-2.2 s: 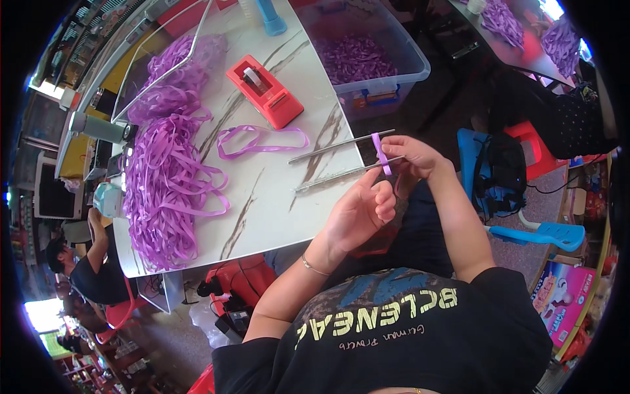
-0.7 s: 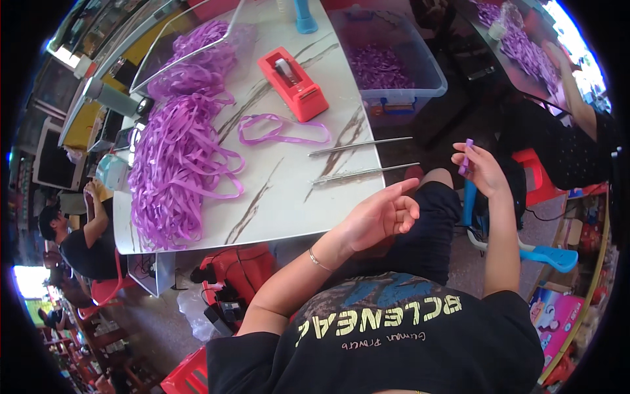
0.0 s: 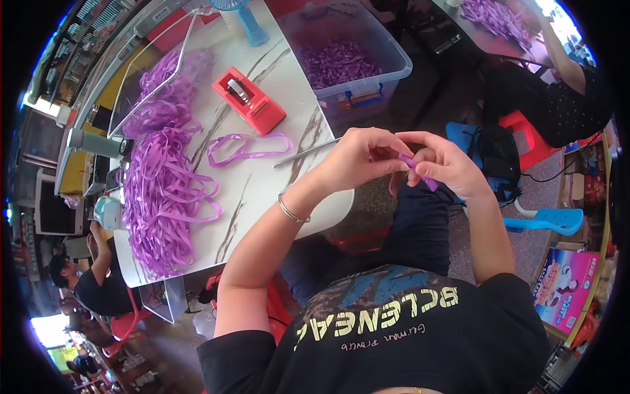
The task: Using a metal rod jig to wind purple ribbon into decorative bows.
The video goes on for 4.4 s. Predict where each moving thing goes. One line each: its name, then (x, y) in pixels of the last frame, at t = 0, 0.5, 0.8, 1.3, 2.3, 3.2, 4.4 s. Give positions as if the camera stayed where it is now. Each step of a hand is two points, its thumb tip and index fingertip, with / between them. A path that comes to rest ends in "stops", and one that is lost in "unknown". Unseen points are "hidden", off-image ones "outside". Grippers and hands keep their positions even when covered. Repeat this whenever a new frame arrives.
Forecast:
purple ribbon bow: (418, 170) (406, 155) (399, 151) (370, 95) hidden hidden hidden
purple ribbon loop: (246, 148) (246, 148) (246, 148) (246, 148) (245, 150) (421, 194) (413, 167)
left hand: (400, 168)/(410, 155) (397, 162)/(401, 151) (395, 157)/(395, 145) (388, 148)/(387, 145) (215, 143)/(212, 135) (421, 169)/(418, 162) (412, 147)/(419, 152)
right hand: (416, 168)/(401, 139) (408, 165)/(405, 147) (403, 157)/(400, 143) (382, 96)/(382, 89) (416, 149)/(410, 154) (430, 167)/(423, 147) (444, 143)/(441, 128)

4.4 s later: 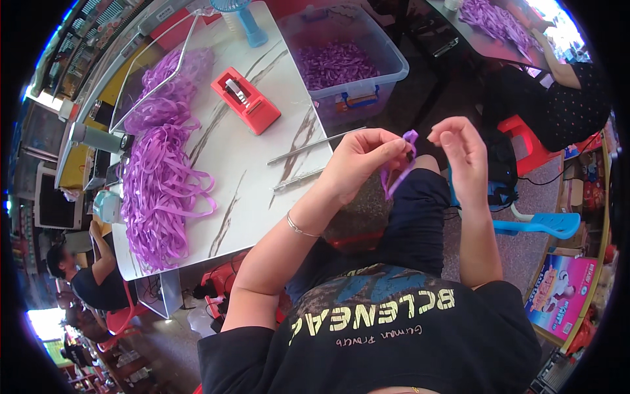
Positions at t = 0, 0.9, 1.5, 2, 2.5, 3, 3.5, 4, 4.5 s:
purple ribbon loop: (402, 165) (387, 153) (402, 169) (411, 163) (380, 193) (384, 173) (389, 166) (374, 127) (358, 155)
left hand: (400, 145)/(407, 151) (364, 111)/(380, 120) (350, 161)/(355, 172) (346, 167)/(346, 165) (362, 183)/(371, 173) (370, 170)/(369, 165) (380, 146)/(379, 146) (337, 110)/(338, 110) (345, 126)/(341, 125)
right hand: (433, 142)/(429, 127) (407, 209)/(405, 205) (454, 171)/(453, 161) (459, 172)/(473, 152) (416, 154)/(401, 163) (394, 169)/(387, 179) (403, 159)/(399, 158) (381, 133)/(375, 134) (359, 150)/(356, 148)

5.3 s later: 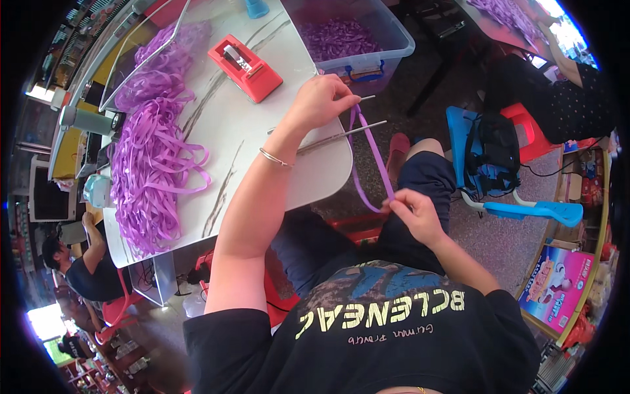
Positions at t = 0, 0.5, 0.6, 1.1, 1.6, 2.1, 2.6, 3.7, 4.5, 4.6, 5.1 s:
purple ribbon loop: (370, 158) (381, 188) (382, 188) (385, 194) (409, 176) (338, 64) (364, 127) stops
left hand: (355, 102)/(345, 100) (351, 97)/(342, 98) (352, 96)/(342, 97) (351, 95)/(346, 97) (349, 99)/(342, 102) (349, 105)/(345, 109) (348, 97)/(344, 99) (347, 91)/(340, 94) (360, 119)/(347, 106) (360, 120)/(347, 106) unknown
right hand: (392, 204)/(386, 204) (404, 276)/(399, 273) (403, 278)/(398, 274) (409, 280)/(399, 277) (483, 293)/(452, 259) outside/(305, 6) (357, 127)/(351, 134) (347, 84)/(342, 92) (375, 142)/(374, 144) (374, 141)/(372, 143) (370, 145)/(365, 153)

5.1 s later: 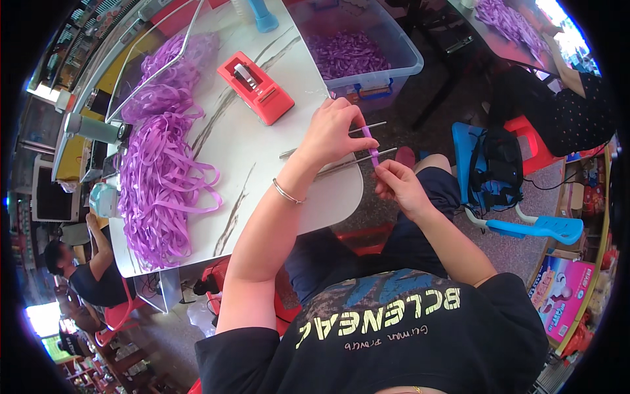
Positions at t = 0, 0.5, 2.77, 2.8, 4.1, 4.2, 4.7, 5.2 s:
purple ribbon loop: (371, 146) (373, 147) (374, 148) (374, 148) (379, 157) (377, 158) (377, 154) (376, 149)
right hand: (379, 168)/(374, 176) (381, 168)/(377, 177) (404, 153)/(396, 165) (409, 148)/(401, 162) (276, 103)/(284, 105) (278, 103)/(288, 104) (272, 104)/(283, 106) (311, 104)/(321, 107)

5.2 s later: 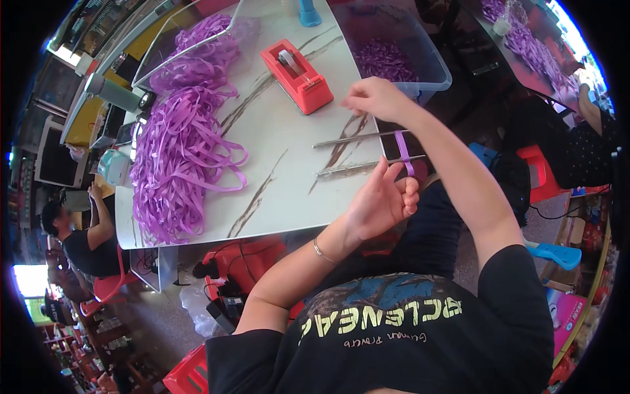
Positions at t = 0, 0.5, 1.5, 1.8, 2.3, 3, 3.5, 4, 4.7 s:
right hand: (346, 103)/(355, 107) (397, 147)/(403, 145) (399, 146)/(379, 145) (397, 144)/(375, 142) (394, 147)/(386, 154) (404, 133)/(402, 151) (404, 143)/(399, 149) (395, 149)/(392, 158) (387, 148)/(379, 158)

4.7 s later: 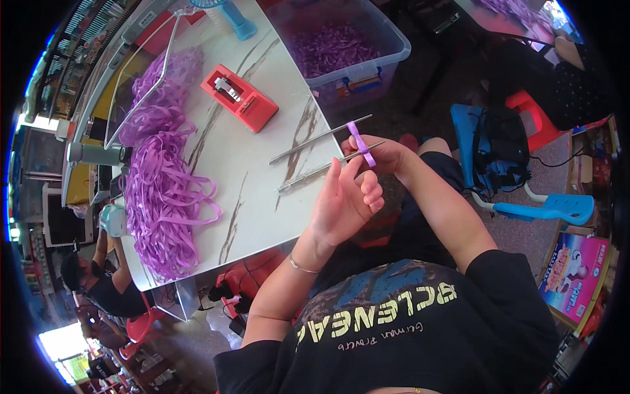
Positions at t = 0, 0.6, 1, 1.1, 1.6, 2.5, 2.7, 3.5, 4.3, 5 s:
purple ribbon loop: (361, 145) (361, 144) (352, 131) (363, 148) (362, 143) (345, 148) (344, 147) (415, 126) (400, 168) (421, 141)
left hand: (335, 155)/(370, 161) (336, 155)/(368, 163) (336, 155)/(371, 160) (336, 155)/(371, 160) (336, 155)/(369, 161) (324, 158)/(363, 155) (320, 160)/(361, 155) (333, 164)/(373, 158) (383, 173)/(389, 159) (409, 156)/(405, 123)
right hand: (351, 140)/(347, 151) (363, 126)/(374, 137) (352, 136)/(368, 134) (356, 135)/(369, 134) (360, 134)/(365, 142) (351, 133)/(334, 140) (346, 129)/(326, 144) (409, 123)/(396, 120) (411, 184)/(392, 148) (429, 146)/(421, 132)

